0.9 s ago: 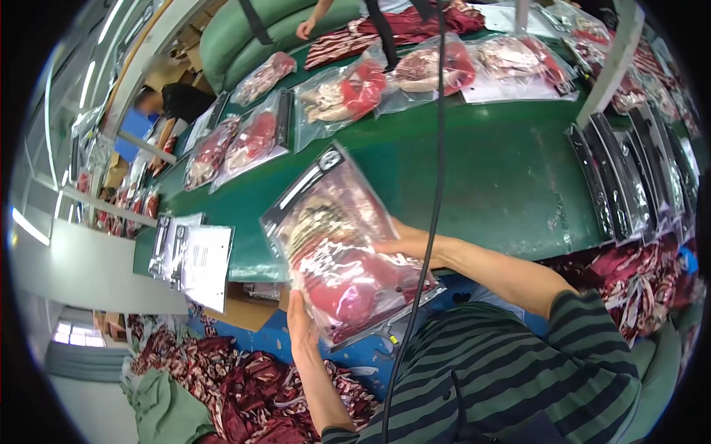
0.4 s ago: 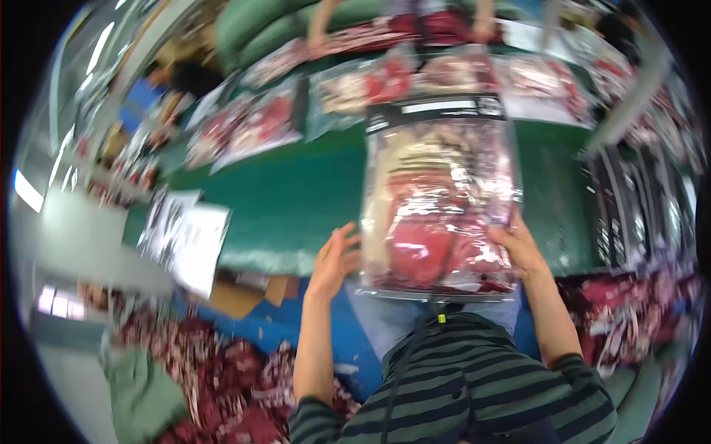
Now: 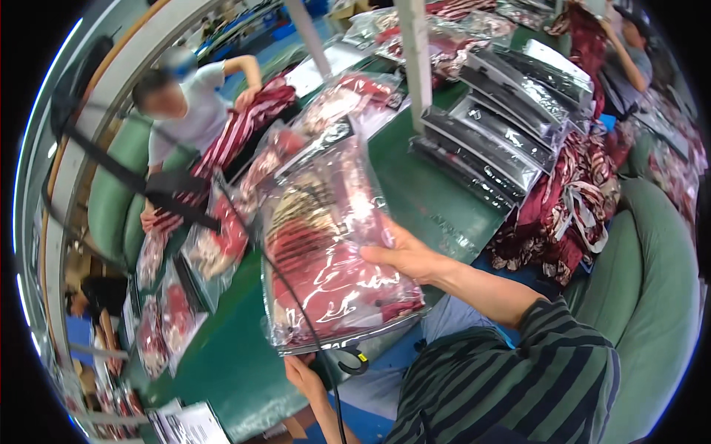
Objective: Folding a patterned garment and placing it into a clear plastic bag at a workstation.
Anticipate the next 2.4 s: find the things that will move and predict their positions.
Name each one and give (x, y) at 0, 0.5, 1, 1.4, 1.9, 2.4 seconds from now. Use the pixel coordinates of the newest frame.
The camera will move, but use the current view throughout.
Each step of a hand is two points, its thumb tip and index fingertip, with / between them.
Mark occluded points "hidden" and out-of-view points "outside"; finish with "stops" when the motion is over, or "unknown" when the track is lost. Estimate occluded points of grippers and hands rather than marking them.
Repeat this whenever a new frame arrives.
clear plastic bag with red patterned garment: (331, 242) (300, 92) (294, 98) (220, 171) (221, 232) (232, 232)
left hand: (288, 358)/(297, 347) (296, 361)/(299, 355) (309, 359)/(306, 356) (316, 355)/(313, 352) (228, 322)/(247, 309) (213, 254)/(221, 247)
right hand: (363, 257)/(360, 214) (304, 103)/(329, 91) (312, 86)/(326, 78) (222, 171)/(246, 150) (228, 286)/(231, 270) (258, 207)/(269, 204)

